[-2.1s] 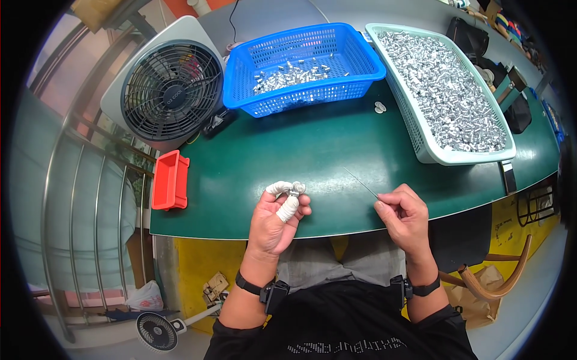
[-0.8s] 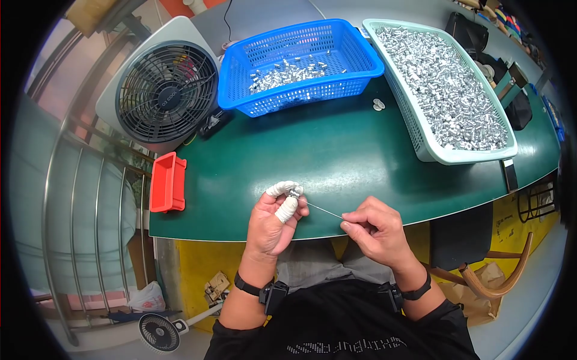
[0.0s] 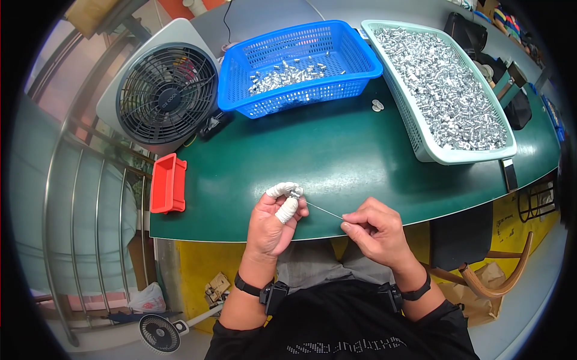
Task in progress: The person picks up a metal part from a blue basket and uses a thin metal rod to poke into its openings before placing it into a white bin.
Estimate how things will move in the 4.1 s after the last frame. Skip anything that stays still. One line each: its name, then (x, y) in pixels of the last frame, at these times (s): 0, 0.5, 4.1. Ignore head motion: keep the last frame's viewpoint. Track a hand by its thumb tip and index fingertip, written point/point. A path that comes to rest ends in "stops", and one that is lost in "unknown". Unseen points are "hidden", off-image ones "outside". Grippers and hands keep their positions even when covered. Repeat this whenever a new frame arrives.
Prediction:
left hand: (292, 203)/(290, 187) (293, 204)/(291, 187) (278, 196)/(285, 181)

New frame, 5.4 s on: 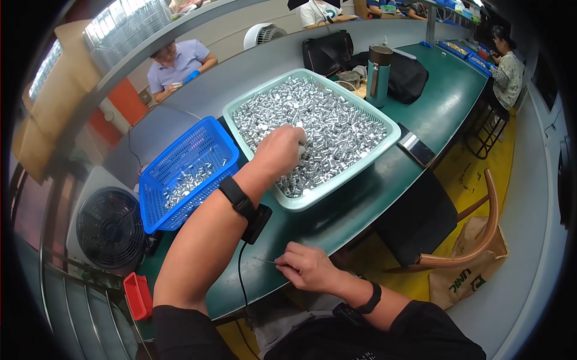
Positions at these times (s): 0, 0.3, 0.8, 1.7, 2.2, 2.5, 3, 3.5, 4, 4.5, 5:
thin metal rod: (265, 261) (270, 257) (247, 277) (250, 276) (255, 276) (262, 278) (258, 282) (253, 282) (253, 282) (259, 284) (260, 287)
small silver metal part: hidden (263, 170) (226, 269) (232, 271) (237, 274) (239, 276) (243, 279) (225, 278) (228, 279) (238, 283) (244, 282)
left hand: (301, 152)/(302, 143) (261, 178)/(257, 168) (219, 274)/(222, 265) (233, 278)/(228, 267) (244, 276)/(246, 273) (242, 275)/(245, 278) (239, 281)/(241, 279) (217, 280)/(229, 275) (220, 281)/(233, 277) (226, 285)/(244, 278) (238, 286)/(245, 278)
right hand: (282, 268)/(282, 264) (287, 264)/(286, 261) (268, 288)/(265, 284) (271, 285)/(270, 283) (270, 278)/(267, 278) (273, 287)/(275, 283) (277, 289)/(278, 288) (272, 291)/(271, 289) stops

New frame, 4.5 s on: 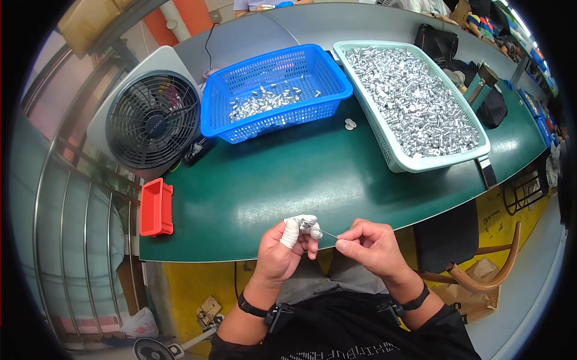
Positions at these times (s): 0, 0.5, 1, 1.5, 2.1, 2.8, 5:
thin metal rod: (328, 234) (327, 237) (334, 237) (323, 235) (318, 237) (318, 242) (329, 199)
small silver metal part: (304, 226) (311, 226) (321, 224) (290, 214) (287, 226) (294, 229) hidden
left hand: (290, 223)/(312, 222) (304, 229)/(312, 222) (319, 230)/(327, 219) (290, 223)/(296, 210) (280, 232)/(286, 216) (288, 233)/(293, 220) (255, 210)/(260, 203)
right hand: (340, 246)/(340, 244) (338, 251)/(338, 247) (348, 249)/(351, 248) (345, 251)/(344, 248) (340, 253)/(342, 251) (339, 257)/(341, 253) (350, 214)/(351, 211)

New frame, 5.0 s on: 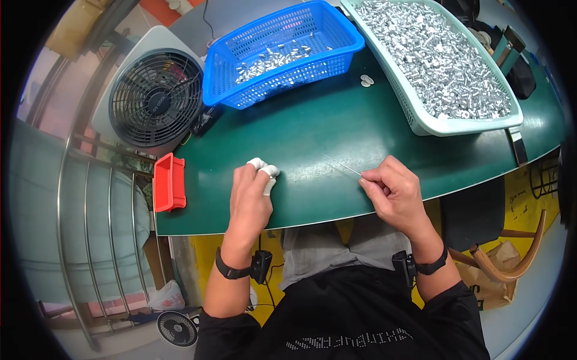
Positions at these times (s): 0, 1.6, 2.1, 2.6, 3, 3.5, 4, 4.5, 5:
thin metal rod: (343, 166) (349, 166) (348, 166) (347, 166) (347, 173) (338, 179) (336, 180) (352, 171) (339, 177)
small silver metal part: hidden (276, 178) (275, 176) (273, 180) (260, 133) hidden hidden hidden hidden
left hand: (264, 179)/(268, 171) (277, 187)/(271, 169) (271, 185)/(270, 171) (270, 185)/(272, 172) (253, 142)/(250, 126) (303, 49)/(295, 40) (405, 49)/(402, 40) (288, 169)/(294, 159) (287, 178)/(288, 168)
right hand: (367, 183)/(369, 179) (369, 183)/(370, 179) (369, 183)/(370, 179) (369, 181)/(369, 179) (368, 182)/(370, 178) (358, 187)/(358, 181) (359, 190)/(357, 184) (367, 185)/(366, 181) unknown

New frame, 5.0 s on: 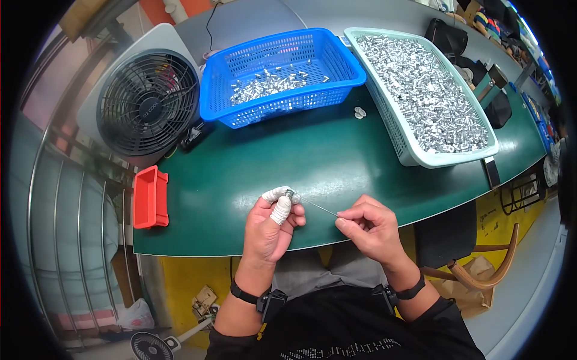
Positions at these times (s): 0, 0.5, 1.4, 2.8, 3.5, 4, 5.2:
thin metal rod: (334, 203) (322, 209) (328, 219) (326, 226) (328, 224) (329, 227) (330, 205)
small silver metal part: (290, 193) (295, 196) (303, 207) (304, 213) (305, 212) (307, 221) (288, 203)
left hand: (284, 201)/(285, 192) (294, 206)/(288, 193) (301, 217)/(300, 200) (296, 218)/(302, 206) (303, 217)/(306, 206) (303, 223)/(309, 215) (287, 207)/(289, 198)

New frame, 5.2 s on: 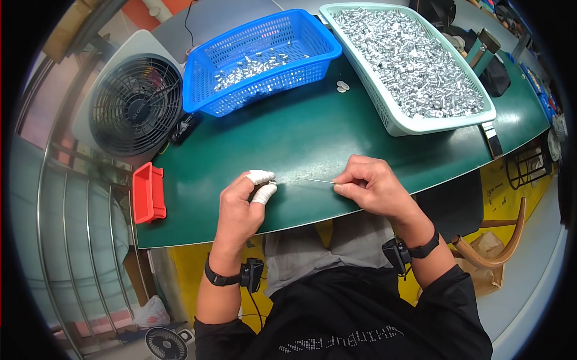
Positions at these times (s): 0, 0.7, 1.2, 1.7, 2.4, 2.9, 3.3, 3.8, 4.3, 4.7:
thin metal rod: (316, 181) (319, 179) (302, 198) (302, 200) (307, 206) (308, 209) (306, 210) (308, 211) (309, 209) (312, 206)
small silver metal part: (273, 183) (270, 188) (267, 191) (277, 195) (283, 203) (284, 205) (283, 205) (284, 207) (285, 204) (290, 207)
left hand: (272, 186)/(273, 177) (262, 185)/(264, 173) (266, 200)/(267, 179) (270, 202)/(271, 191) (279, 209)/(279, 196) (284, 215)/(284, 200) stops
right hand: (339, 189)/(337, 188) (343, 189)/(342, 185) (329, 212)/(326, 207) (325, 213)/(323, 208) (334, 213)/(333, 209) (333, 218)/(332, 215) (331, 215)/(330, 212) (334, 219)/(333, 215) (332, 223)/(331, 219) (336, 212)/(339, 210)

